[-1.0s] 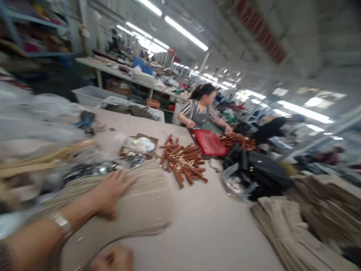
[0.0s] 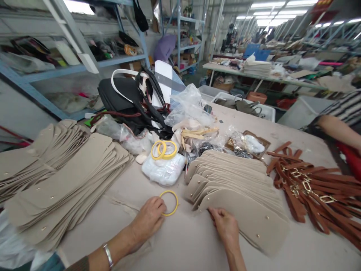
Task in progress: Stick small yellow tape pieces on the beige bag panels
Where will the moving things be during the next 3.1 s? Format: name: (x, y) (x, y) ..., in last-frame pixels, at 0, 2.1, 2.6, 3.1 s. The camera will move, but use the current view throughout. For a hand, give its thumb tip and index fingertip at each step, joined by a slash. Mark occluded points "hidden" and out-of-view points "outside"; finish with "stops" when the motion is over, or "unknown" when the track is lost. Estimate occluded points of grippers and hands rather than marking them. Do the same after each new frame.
stack of beige bag panels: (237, 192) (200, 169) stops
second stack of beige bag panels: (71, 188) (71, 188) (71, 188) (83, 185)
left hand: (162, 218)/(169, 212) (205, 227)/(194, 193) (66, 185)/(66, 173) (58, 182)/(60, 174)

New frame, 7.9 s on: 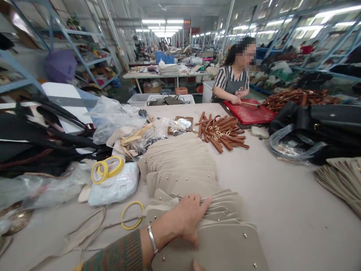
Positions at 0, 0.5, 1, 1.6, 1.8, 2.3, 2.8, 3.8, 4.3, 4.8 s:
second stack of beige bag panels: (203, 233) (196, 236) (193, 228) (187, 229) (190, 230) (186, 229) (187, 231) (189, 226) (190, 224) (193, 234)
single beige studded panel: hidden hidden hidden (190, 194) (180, 201) (163, 201) (181, 193) hidden hidden hidden
left hand: (198, 250)/(211, 199) (198, 250)/(211, 202) (199, 250)/(211, 206) (210, 230)/(217, 214) (209, 228)/(217, 213) (203, 239)/(206, 206) (201, 255)/(204, 207) unknown

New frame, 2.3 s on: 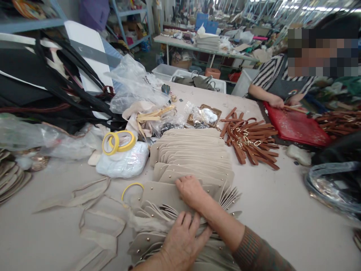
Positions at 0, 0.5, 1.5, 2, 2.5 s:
second stack of beige bag panels: (183, 237) (184, 238) (187, 233) (189, 231) (190, 245)
single beige studded panel: (166, 196) (185, 191) hidden hidden hidden
left hand: (200, 256)/(212, 224) (192, 270)/(210, 222) unknown
right hand: (182, 190)/(179, 185) (220, 186)/(216, 186) unknown

